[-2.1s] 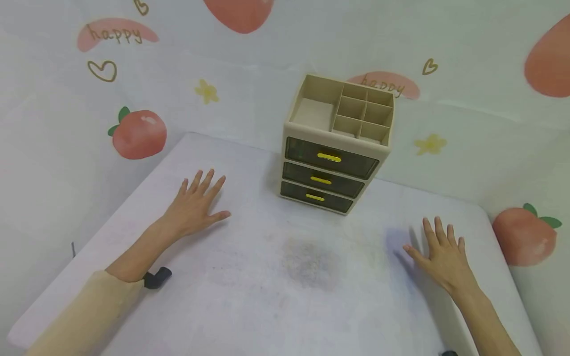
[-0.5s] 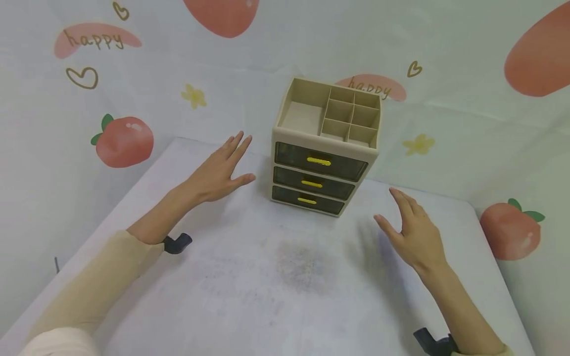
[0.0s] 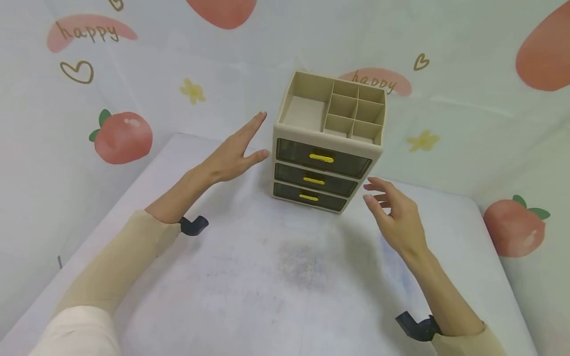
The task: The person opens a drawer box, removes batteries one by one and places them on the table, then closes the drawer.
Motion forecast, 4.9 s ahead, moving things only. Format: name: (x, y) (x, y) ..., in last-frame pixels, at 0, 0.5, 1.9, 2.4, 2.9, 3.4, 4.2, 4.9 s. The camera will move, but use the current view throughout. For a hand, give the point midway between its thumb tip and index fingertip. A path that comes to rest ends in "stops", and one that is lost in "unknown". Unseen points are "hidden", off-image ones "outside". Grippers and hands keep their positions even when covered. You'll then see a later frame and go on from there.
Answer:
translucent gray drawer with yellow handle: (322, 158) (322, 158) (322, 157) (321, 159) (319, 163) (318, 167) (318, 173) (317, 178)
left hand: (264, 132) (275, 119) unknown
right hand: (365, 188) (348, 171) (319, 159) (317, 162) (316, 171) (315, 176) (314, 183) (313, 193)

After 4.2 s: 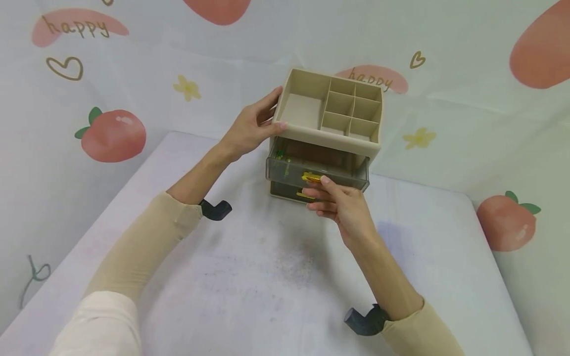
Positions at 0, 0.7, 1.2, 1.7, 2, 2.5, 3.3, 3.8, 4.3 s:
translucent gray drawer with yellow handle: (315, 171) (315, 176) (314, 182) (314, 186) stops
right hand: (312, 181) (311, 191) (311, 200) (310, 208) (310, 210) (308, 213) (313, 230) (324, 208) (322, 187)

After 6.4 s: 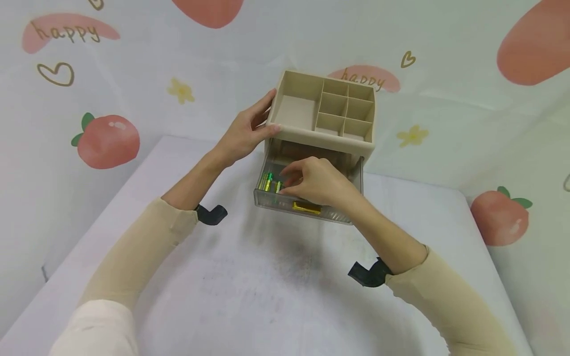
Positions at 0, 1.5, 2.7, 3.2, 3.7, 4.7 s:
green and yellow battery: (278, 188) (278, 186) (276, 186) (277, 183) (277, 178) (301, 166)
right hand: (278, 186) (275, 187) (272, 186) (273, 186) (272, 181) (295, 168)

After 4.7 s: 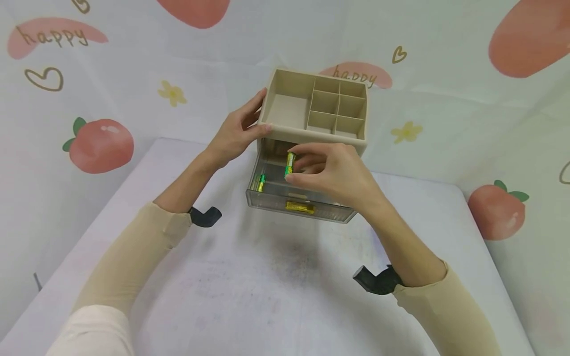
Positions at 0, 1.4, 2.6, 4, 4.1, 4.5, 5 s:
green and yellow battery: (289, 165) (385, 199) (373, 217) (368, 214) stops
right hand: (286, 168) (384, 203) (371, 219) (373, 213) (376, 209) (388, 190) (381, 175)

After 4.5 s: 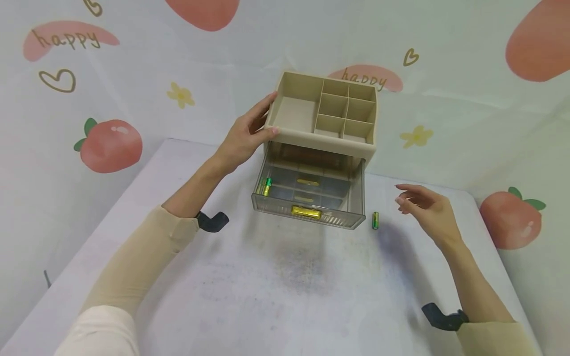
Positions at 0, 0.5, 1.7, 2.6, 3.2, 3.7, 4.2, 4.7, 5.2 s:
right hand: (396, 196) (389, 181) (343, 159) (290, 172) (273, 181) (265, 187) stops

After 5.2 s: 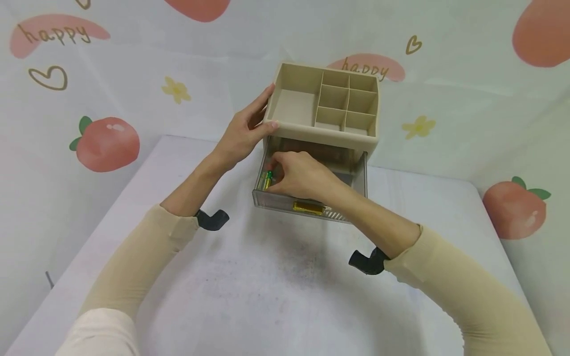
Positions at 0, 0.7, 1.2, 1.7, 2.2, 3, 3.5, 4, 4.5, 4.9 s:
green and yellow battery: (268, 180) (272, 172) (286, 172) (314, 173) (342, 177) (381, 182) (393, 187) (392, 194) (393, 204) (391, 210)
right hand: (264, 183) (267, 176) (283, 175) (312, 176) (342, 180) (380, 185) (392, 190) (393, 197) (393, 205) (391, 211)

